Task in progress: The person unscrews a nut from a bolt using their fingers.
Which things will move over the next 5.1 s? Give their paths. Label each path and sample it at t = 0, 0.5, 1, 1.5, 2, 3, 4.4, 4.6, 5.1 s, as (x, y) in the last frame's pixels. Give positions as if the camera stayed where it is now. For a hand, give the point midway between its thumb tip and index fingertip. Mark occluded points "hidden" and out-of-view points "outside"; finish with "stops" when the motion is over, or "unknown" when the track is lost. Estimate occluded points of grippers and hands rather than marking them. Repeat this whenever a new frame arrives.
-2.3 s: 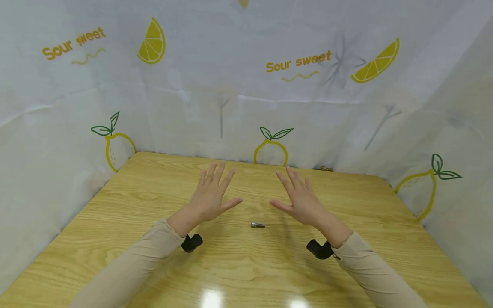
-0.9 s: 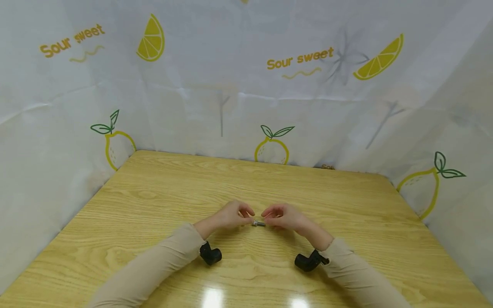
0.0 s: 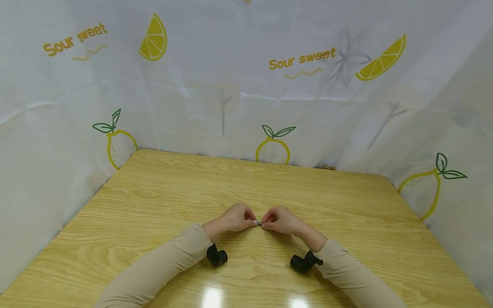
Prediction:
silver metal bolt: (260, 223) (258, 211) (257, 200) stops
small silver nut: (257, 223) (256, 210) (256, 199) stops
left hand: (261, 225) (262, 212) (260, 200) stops
right hand: (269, 227) (269, 214) (267, 202) (263, 200) (263, 200) stops

